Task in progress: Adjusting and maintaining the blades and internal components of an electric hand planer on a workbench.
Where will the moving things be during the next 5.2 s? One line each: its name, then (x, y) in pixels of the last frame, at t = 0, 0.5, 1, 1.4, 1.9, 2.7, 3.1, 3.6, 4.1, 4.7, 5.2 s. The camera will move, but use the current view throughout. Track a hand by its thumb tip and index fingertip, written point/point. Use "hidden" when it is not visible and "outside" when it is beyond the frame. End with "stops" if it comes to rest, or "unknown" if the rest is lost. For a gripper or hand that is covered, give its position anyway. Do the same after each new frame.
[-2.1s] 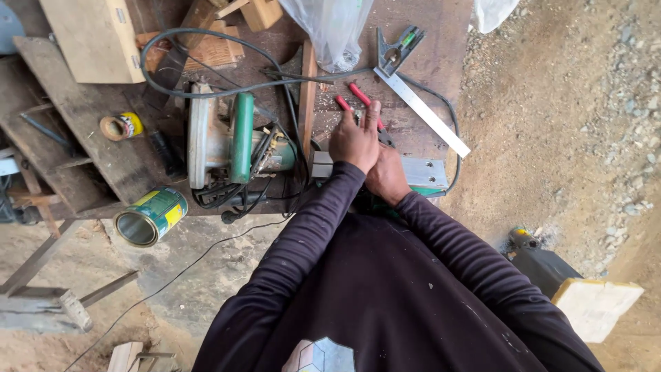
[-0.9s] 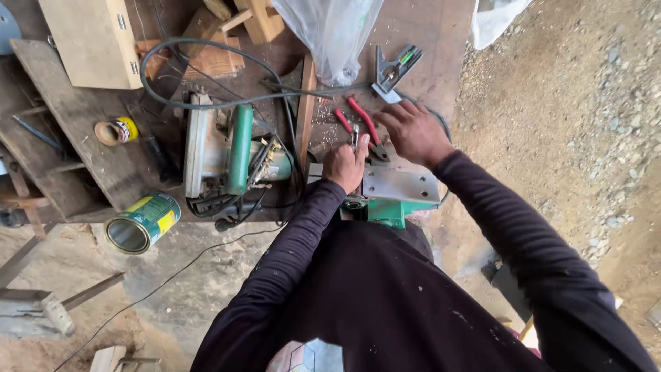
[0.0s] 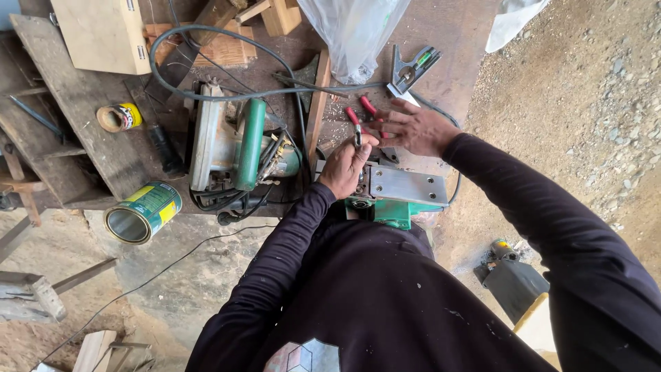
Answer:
red-handled pliers: (373, 126) (377, 127) (402, 107) (410, 148) (407, 157) (383, 151) (385, 154) (385, 155) (389, 159) stops
small metal socket wrench: (357, 138) (360, 135) (361, 134) (359, 132) (362, 134) (367, 134) (367, 136) (366, 136) (367, 135) (368, 127) (369, 129)
left hand: (368, 144)/(373, 145) (370, 143)/(369, 144) (370, 143)/(371, 143) (368, 141)/(371, 138) (372, 146)/(370, 145) (377, 145)/(373, 145) (376, 147)/(372, 146) (376, 149)/(372, 147) (374, 147)/(371, 147) (378, 115)/(367, 134) (380, 119)/(368, 134)
right hand: (401, 136)/(369, 144) (389, 127)/(369, 133) (374, 125)/(379, 121) (412, 163)/(412, 153) (429, 165)/(404, 158) (411, 148)/(375, 145) (400, 156)/(377, 134) (406, 150)/(385, 139) (410, 164)/(386, 145) (412, 166)/(390, 150) (404, 173)/(392, 151)

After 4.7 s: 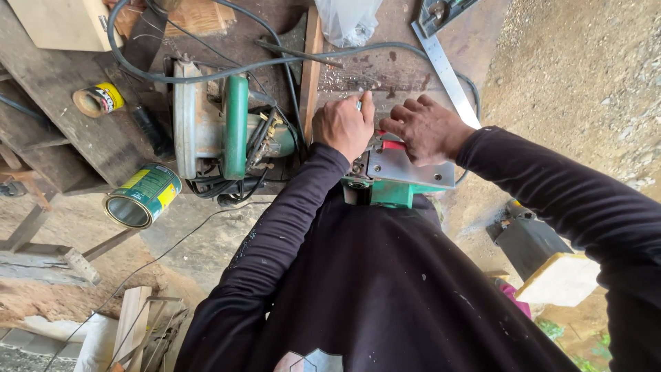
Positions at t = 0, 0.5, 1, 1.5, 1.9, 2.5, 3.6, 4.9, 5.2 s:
red-handled pliers: (386, 143) (383, 147) (381, 152) (401, 147) (385, 139) (396, 142) (359, 92) (366, 92) (366, 92)
small metal socket wrench: (359, 106) (360, 109) (359, 106) (353, 101) (354, 98) (353, 98) (359, 130) (364, 146) (365, 155)
left hand: (370, 93)/(359, 114) (373, 98)/(360, 115) (371, 97)/(357, 116) (366, 92)/(354, 101) (366, 90)/(354, 95) (370, 91)/(358, 98) (371, 138)/(358, 158) (341, 201)/(355, 133) (334, 202)/(357, 140)
right hand: (412, 148)/(386, 130) (402, 157)/(389, 132) (386, 167)/(392, 139) (412, 154)/(406, 143) (402, 145)/(390, 129) (412, 145)/(404, 126) (401, 49)/(344, 67) (357, 151)/(355, 131) (367, 156)/(362, 147)

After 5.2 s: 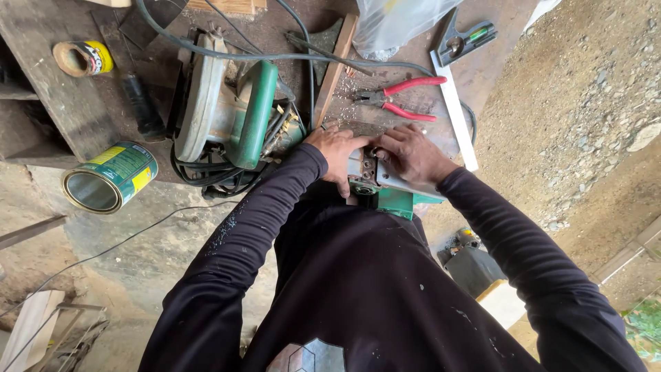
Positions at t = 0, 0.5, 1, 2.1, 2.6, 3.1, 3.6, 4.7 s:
small metal socket wrench: (379, 153) (371, 154) hidden (376, 148) (371, 169) hidden hidden hidden
left hand: (341, 197)/(369, 138) (349, 197)/(357, 146) (349, 191)/(355, 147) (343, 190)/(374, 136) stops
right hand: (381, 155)/(376, 145) (373, 160)/(372, 146) (368, 157)/(377, 144) (381, 163)/(383, 158) (371, 173)/(378, 168) (376, 178)/(372, 170) (373, 172)/(372, 165) (367, 172)/(371, 165)

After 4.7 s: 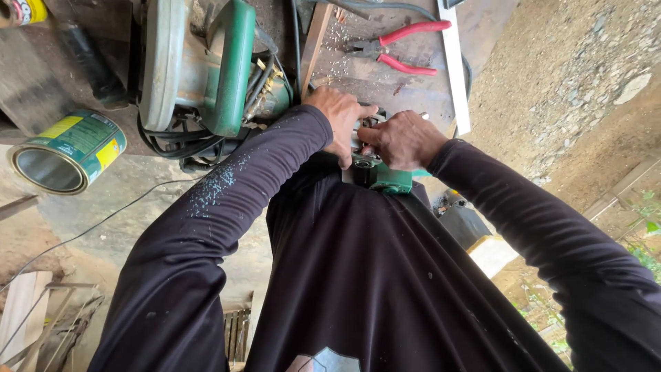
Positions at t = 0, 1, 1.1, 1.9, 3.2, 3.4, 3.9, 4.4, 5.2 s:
green electric hand planer: (376, 166) (381, 151) (383, 150) (386, 151) (367, 161) (365, 161) (367, 160) (367, 163) (361, 163)
small metal socket wrench: hidden (420, 110) (425, 112) (443, 119) hidden hidden hidden hidden hidden
left hand: (341, 169)/(374, 107) (333, 169)/(375, 103) (336, 167)/(374, 99) (336, 170)/(376, 104) (330, 166)/(370, 104) (328, 165)/(369, 104) (324, 165)/(368, 107) stops
right hand: (367, 150)/(371, 143) (421, 114)/(431, 118) (423, 121)/(432, 125) (458, 115)/(454, 125) (361, 134)/(371, 124) (357, 137)/(369, 128) (363, 132)/(373, 129) (363, 151)/(366, 141) (367, 153)/(364, 143)

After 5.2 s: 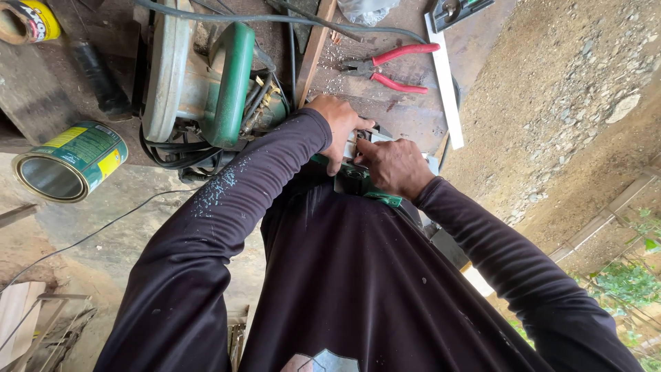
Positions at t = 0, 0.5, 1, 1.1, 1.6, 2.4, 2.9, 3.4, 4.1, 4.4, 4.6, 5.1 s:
green electric hand planer: (364, 174) (375, 168) (376, 171) (374, 171) (374, 172) (381, 167) (385, 175) (388, 208) (380, 239) (371, 235) (375, 231) (373, 242)
small metal socket wrench: hidden (375, 128) hidden hidden hidden hidden (385, 264) stops
combination square with steel ruler: (440, 61) (440, 61) (440, 61) (440, 61) (440, 61) (440, 61) (462, 64) (482, 71) (475, 161) stops
grey power cord: (245, 18) (245, 18) (245, 18) (245, 18) (245, 18) (245, 18) (245, 18) (245, 18) (258, 33) (263, 48) (314, 50) (343, 63)
left hand: (327, 173)/(371, 122) (334, 172)/(360, 119) (338, 175)/(361, 114) (339, 175)/(364, 114) (337, 178)/(361, 123) (339, 182)/(364, 117) (359, 197)/(313, 170) (357, 218)/(311, 193) (280, 34)/(252, 36) (301, 61)/(294, 56) (327, 69)/(320, 57) (356, 75)/(356, 64)
right hand: (370, 163)/(366, 154) (374, 134)/(371, 122) (371, 138)/(373, 125) (369, 141)/(377, 129) (369, 135)/(377, 130) (395, 108)/(407, 96) (451, 127)/(485, 105) (499, 78)/(510, 60) (395, 254)/(401, 237) (383, 247)/(379, 235) (386, 240)/(388, 225) (385, 251)/(387, 232)

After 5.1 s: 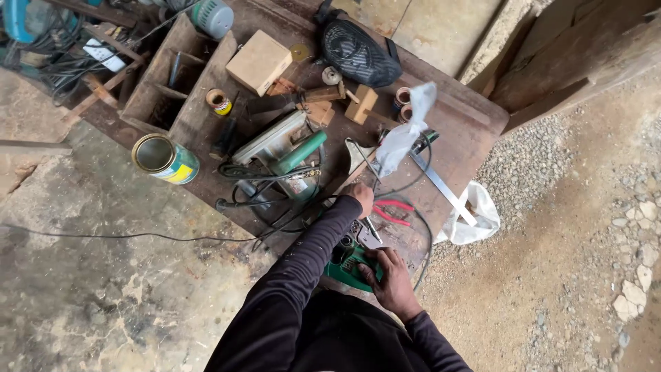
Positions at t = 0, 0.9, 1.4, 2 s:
green electric hand planer: (356, 258) (325, 249) (361, 232) (363, 225)
grey power cord: (372, 186) (282, 228) (233, 283) (240, 243)
left hand: (375, 197)/(377, 194) (275, 210)/(284, 208) (217, 271)/(230, 272) (245, 241)/(247, 248)
right hand: (362, 268)/(368, 255) (338, 273)/(360, 247) (346, 275)/(346, 256) (338, 247)/(342, 233)

